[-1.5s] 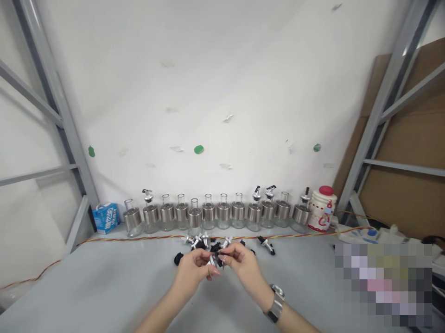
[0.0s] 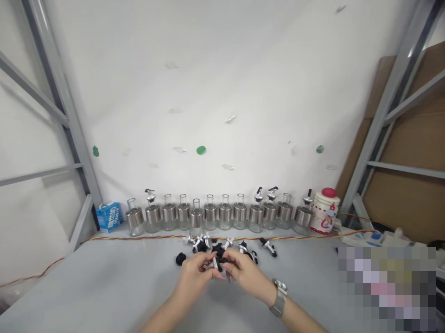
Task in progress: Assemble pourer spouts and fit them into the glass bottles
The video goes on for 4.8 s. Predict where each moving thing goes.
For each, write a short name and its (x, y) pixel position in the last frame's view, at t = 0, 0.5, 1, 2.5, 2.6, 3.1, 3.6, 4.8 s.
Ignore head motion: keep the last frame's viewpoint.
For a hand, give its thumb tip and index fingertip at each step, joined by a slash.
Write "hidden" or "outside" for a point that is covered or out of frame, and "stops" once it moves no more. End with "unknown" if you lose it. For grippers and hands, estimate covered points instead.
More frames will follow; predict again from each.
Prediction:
silver pourer spout: (214, 264) (215, 261) (214, 260) (226, 270) (222, 265) (223, 277) (224, 275) (218, 261)
black ribbed stopper: (220, 263) (220, 261) (219, 259) (230, 271) (229, 266) (228, 278) (228, 277) (221, 263)
left hand: (219, 273)/(219, 257) (219, 270)/(219, 253) (217, 267)/(219, 250) (221, 276)/(227, 263) (224, 274)/(227, 264) (228, 288)/(227, 291) (229, 284)/(229, 288) (221, 269)/(223, 253)
right hand: (223, 263)/(224, 269) (223, 261)/(223, 268) (224, 254)/(226, 266) unknown

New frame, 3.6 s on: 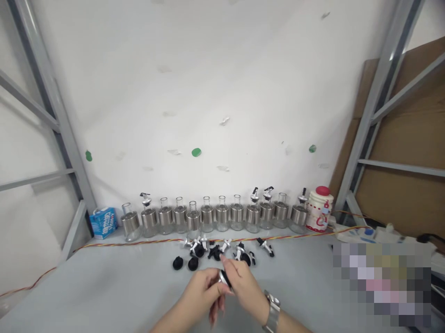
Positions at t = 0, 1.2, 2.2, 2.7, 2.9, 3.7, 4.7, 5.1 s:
silver pourer spout: (222, 277) (216, 263) (236, 247) stops
black ribbed stopper: (226, 278) (218, 265) (238, 253) stops
left hand: (227, 286)/(227, 290) (219, 271)/(220, 254) (207, 259)/(211, 256) (209, 261)/(213, 254) (203, 251)/(207, 244) (212, 245)/(215, 248) (206, 238)/(212, 238) (208, 245)/(213, 248)
right hand: (222, 254)/(230, 279) (221, 250)/(219, 265) (235, 235)/(231, 242) stops

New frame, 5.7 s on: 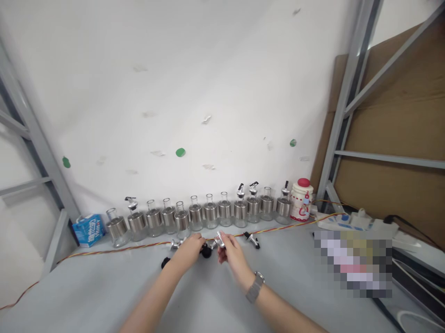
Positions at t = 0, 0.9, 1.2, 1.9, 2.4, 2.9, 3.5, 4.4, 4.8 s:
silver pourer spout: (220, 242) (215, 253) (212, 257) (212, 259) (212, 260) (214, 265) (215, 262) (216, 248) (208, 251)
black ribbed stopper: (222, 248) (219, 259) (217, 264) (215, 265) (216, 266) hidden hidden (219, 255) (212, 257)
small spout cap: hidden (199, 238) (203, 244) (203, 247) (203, 250) (204, 262) (204, 255) hidden hidden
left hand: (201, 245)/(206, 248) (198, 239)/(201, 236) (199, 245)/(199, 240) (202, 246)/(202, 243) (202, 253)/(201, 247) (206, 265)/(206, 260) (204, 254)/(205, 248) (196, 250)/(196, 252) (204, 254)/(206, 252)
right hand: (221, 232)/(219, 241) (217, 235)/(211, 250) (213, 238)/(208, 255) (216, 239)/(208, 261) (211, 241)/(209, 258) (210, 247)/(209, 259) (212, 244)/(210, 256) (217, 237)/(216, 246) (213, 242)/(206, 246)

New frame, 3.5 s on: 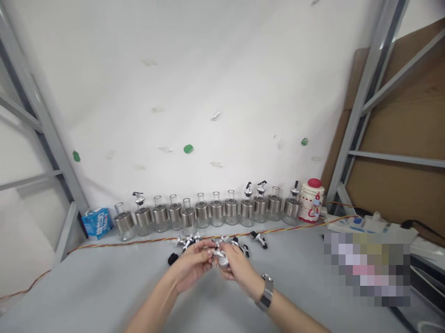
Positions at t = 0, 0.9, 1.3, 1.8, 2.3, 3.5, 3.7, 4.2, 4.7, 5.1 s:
silver pourer spout: (222, 259) (223, 246) (216, 248) (213, 253) (211, 255) (209, 252) (208, 255) (205, 253) (213, 260) (214, 261)
small spout cap: (211, 252) hidden hidden hidden hidden (220, 240) (218, 244) (221, 247) stops
left hand: (211, 251)/(213, 245) (202, 246)/(203, 249) (212, 251)/(213, 249) (211, 250)/(210, 246) (210, 248)/(210, 249) (219, 251)/(218, 254) (220, 253)/(218, 259) (217, 255)/(214, 253) (222, 264)/(220, 261) (218, 258)/(221, 264)
right hand: (219, 241)/(217, 253) (224, 235)/(223, 244) (220, 239)/(212, 243) (217, 254)/(215, 251) (219, 255)/(213, 247) (222, 237)/(218, 239) (219, 241)/(215, 243) (222, 246)/(229, 258) stops

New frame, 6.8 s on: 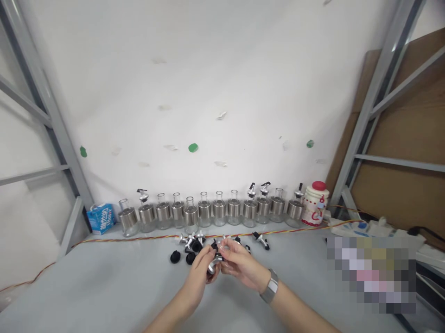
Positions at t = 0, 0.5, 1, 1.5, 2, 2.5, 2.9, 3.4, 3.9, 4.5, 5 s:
silver pourer spout: (213, 265) (205, 266) (211, 262) (238, 255) (264, 248) (264, 248) hidden hidden hidden hidden hidden
black ribbed stopper: hidden hidden (207, 268) (240, 262) (273, 256) stops
silver pourer spout: hidden hidden hidden (192, 240) (192, 240) (192, 241) (192, 242) (200, 235) (214, 251) stops
black ribbed stopper: hidden hidden hidden (214, 250) (214, 250) (221, 262) (221, 262) (222, 244) (219, 247) stops
left hand: (215, 249)/(215, 255) (216, 245)/(209, 261) (207, 238)/(218, 256) (184, 232)/(186, 227) (194, 239)/(190, 245) (189, 241)/(196, 234) (193, 243)/(193, 241) (203, 238)/(202, 230) (219, 259)/(215, 261) (214, 256)/(217, 261) (218, 255)/(221, 265)
right hand: (222, 249)/(225, 251) (229, 232)/(227, 249) (217, 247)/(216, 244) (254, 228)/(255, 220) (221, 256)/(212, 245) (218, 268)/(216, 260) (221, 266)/(219, 260) (223, 238)/(224, 243) (222, 240)/(224, 245) (221, 243)/(227, 246) (222, 249)/(225, 247)

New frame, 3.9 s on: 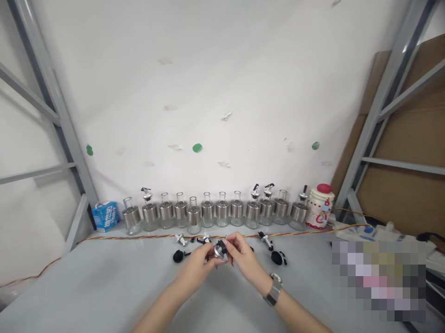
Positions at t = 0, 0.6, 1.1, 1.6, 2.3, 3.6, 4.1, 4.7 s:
black ribbed stopper: (222, 247) (224, 249) (224, 249) (225, 253) (224, 246) (221, 258) (220, 254) (220, 251)
left hand: (222, 260)/(218, 261) (217, 257)/(220, 261) (221, 256)/(225, 265) (218, 258)/(224, 262) (218, 256)/(219, 254) (218, 270)/(221, 277) (207, 261)/(214, 262) (206, 250)/(215, 240)
right hand: (226, 241)/(227, 245) (225, 244)/(230, 247) (225, 249)/(229, 247) (225, 250)/(231, 250) (227, 240)/(228, 247) (226, 254)/(223, 258) (222, 258)/(222, 266) (220, 253)/(217, 243)

